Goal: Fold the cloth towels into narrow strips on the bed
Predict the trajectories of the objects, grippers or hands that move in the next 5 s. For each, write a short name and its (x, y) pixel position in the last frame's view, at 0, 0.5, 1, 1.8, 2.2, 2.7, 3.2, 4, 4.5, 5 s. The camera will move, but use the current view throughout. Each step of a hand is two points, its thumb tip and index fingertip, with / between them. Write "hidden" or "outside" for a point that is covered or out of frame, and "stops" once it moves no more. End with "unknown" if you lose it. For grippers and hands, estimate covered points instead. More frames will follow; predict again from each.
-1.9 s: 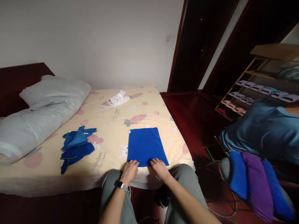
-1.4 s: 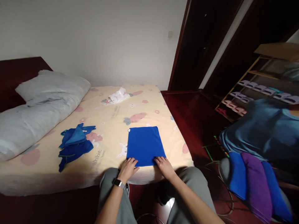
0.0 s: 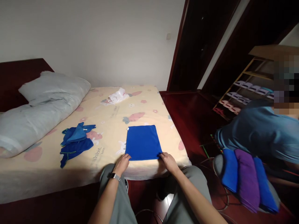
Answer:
left hand: (127, 160)/(132, 159) (127, 154)/(128, 153) (127, 151)/(128, 150) (125, 152)/(126, 150) (129, 155)/(126, 149) (125, 152)/(127, 149) (125, 151)/(126, 149) (126, 151)/(128, 149) (138, 156)/(140, 150) (141, 160)/(142, 151)
right hand: (163, 159)/(159, 156) (161, 151)/(159, 151) (163, 149)/(162, 150) (162, 149)/(161, 150) (162, 148)/(161, 149) (160, 150)/(160, 149) (161, 147)/(161, 148) (160, 149)/(161, 149) (155, 148)/(155, 145) (143, 159)/(142, 150)

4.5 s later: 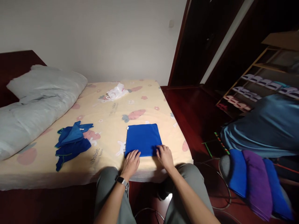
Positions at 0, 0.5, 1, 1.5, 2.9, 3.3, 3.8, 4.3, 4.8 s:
left hand: (138, 159)/(141, 152) (142, 163)/(143, 153) (134, 161)/(133, 151) (135, 160)/(133, 151) (139, 160)/(140, 150) (138, 159)/(139, 150) (135, 159)/(139, 150) (135, 159)/(138, 150) (126, 162)/(137, 151)
right hand: (157, 150)/(157, 147) (144, 161)/(143, 151) (155, 159)/(155, 149) (155, 158)/(157, 149) (152, 156)/(153, 147) (154, 157)/(151, 147) (158, 155)/(152, 148) (158, 154)/(152, 147) (160, 153)/(154, 147)

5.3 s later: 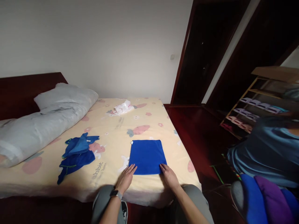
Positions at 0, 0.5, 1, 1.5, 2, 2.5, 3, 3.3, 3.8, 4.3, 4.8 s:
left hand: (129, 175)/(137, 166) (128, 173)/(134, 168) (129, 166)/(130, 162) (132, 164)/(130, 160) (130, 162)/(130, 159) (129, 162)/(130, 160) (129, 164)/(130, 160) (129, 164)/(131, 161) (130, 166)/(131, 164) (143, 173)/(145, 164) (142, 173)/(144, 162)
right hand: (165, 172)/(159, 164) (167, 172)/(162, 165) (167, 167)/(165, 162) (167, 161)/(164, 160) (166, 160)/(164, 158) (167, 162)/(165, 160) (169, 162)/(166, 161) (169, 163)/(167, 163) (168, 165)/(168, 166) stops

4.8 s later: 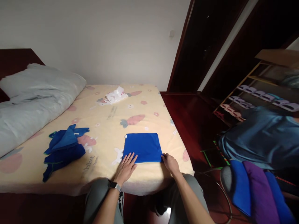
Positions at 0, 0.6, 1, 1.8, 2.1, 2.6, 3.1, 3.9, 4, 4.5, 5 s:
left hand: (136, 166)/(138, 155) (139, 167)/(141, 156) (134, 166)/(135, 156) (123, 163)/(129, 155) (124, 162)/(129, 154) (123, 162)/(125, 158) (123, 155)/(124, 154) (123, 155)/(123, 155) (123, 156)/(123, 156) (127, 157)/(128, 151) (137, 164)/(137, 153)
right hand: (163, 155)/(164, 157) (142, 167)/(143, 156) (151, 164)/(152, 154) (161, 161)/(156, 152) (163, 160)/(158, 152) (165, 161)/(161, 154) (163, 153)/(162, 152) (163, 152)/(162, 153) (163, 152)/(163, 153) (163, 151)/(163, 151) (149, 163)/(148, 152)

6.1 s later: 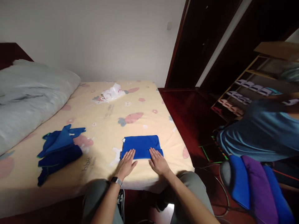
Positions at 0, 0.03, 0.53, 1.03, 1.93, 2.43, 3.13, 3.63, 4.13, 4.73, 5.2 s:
left hand: (137, 161)/(136, 150) (136, 161)/(135, 150) (126, 159)/(127, 149) (122, 158)/(128, 151) (122, 151)/(125, 145) (126, 149)/(125, 143) (125, 152)/(125, 149) (128, 150)/(128, 146) (137, 158)/(139, 148) (138, 156)/(141, 147) (126, 154)/(130, 146)
right hand: (151, 160)/(149, 150) (152, 160)/(150, 150) (161, 157)/(155, 148) (164, 155)/(157, 147) (164, 147)/(162, 143) (160, 146)/(162, 142) (162, 148)/(160, 145) (161, 146)/(160, 143) (152, 156)/(149, 147) (147, 158)/(145, 147) (161, 151)/(157, 144)

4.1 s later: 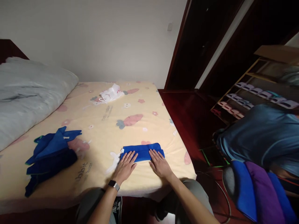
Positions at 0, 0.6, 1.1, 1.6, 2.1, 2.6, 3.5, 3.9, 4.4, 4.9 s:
left hand: (136, 164)/(138, 154) (137, 163)/(141, 153) (124, 159)/(129, 151) (123, 152)/(123, 151) (123, 152)/(124, 144) (132, 152)/(136, 141) (127, 153)/(133, 145) (122, 160)/(123, 150) (111, 176)/(111, 164) (111, 175)/(111, 163)
right hand: (152, 163)/(149, 152) (147, 164)/(144, 152) (161, 157)/(157, 148) (163, 150)/(161, 146) (161, 147)/(160, 143) (149, 151)/(147, 141) (164, 150)/(157, 144) (164, 156)/(161, 144) (178, 164)/(182, 157) (178, 165)/(182, 156)

